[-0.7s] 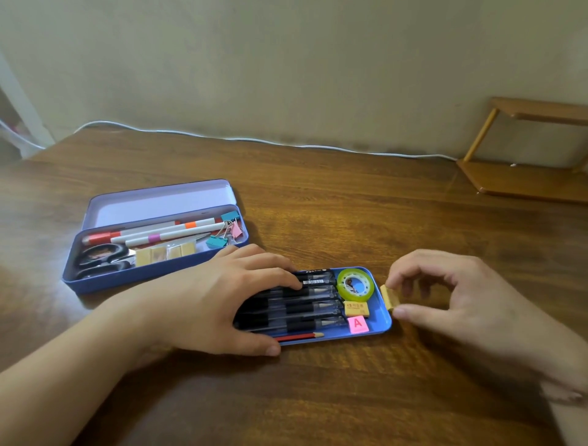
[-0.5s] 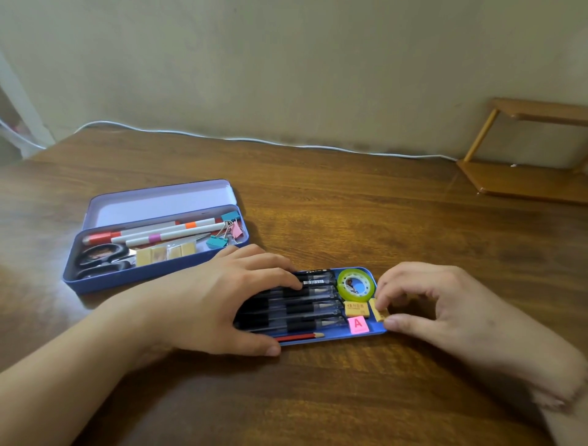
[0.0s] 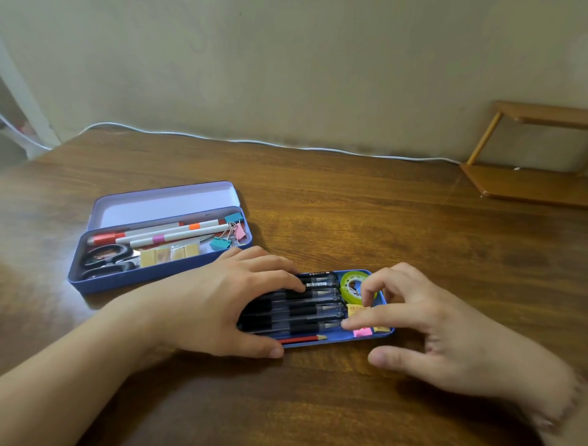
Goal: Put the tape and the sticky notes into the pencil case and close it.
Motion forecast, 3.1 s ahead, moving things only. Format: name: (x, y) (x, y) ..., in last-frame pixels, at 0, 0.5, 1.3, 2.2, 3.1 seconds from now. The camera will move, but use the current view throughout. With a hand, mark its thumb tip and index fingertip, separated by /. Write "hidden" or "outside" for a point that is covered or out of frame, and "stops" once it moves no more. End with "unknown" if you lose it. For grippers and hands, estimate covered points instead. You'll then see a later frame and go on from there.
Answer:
small yellow eraser: (382, 326) (382, 326) (382, 326) (225, 229) hidden
blue inner tray with pens and tape: (315, 311) (315, 311) (315, 311) (162, 236) (161, 239)
left hand: (290, 354)/(315, 284) (289, 354)/(315, 287) (239, 370)/(265, 268) (83, 284)/(85, 209) (82, 235)/(88, 198)
right hand: (370, 358)/(343, 325) (368, 346)/(349, 316) (368, 359)/(358, 246) (223, 254)/(217, 171) (210, 229)/(222, 169)

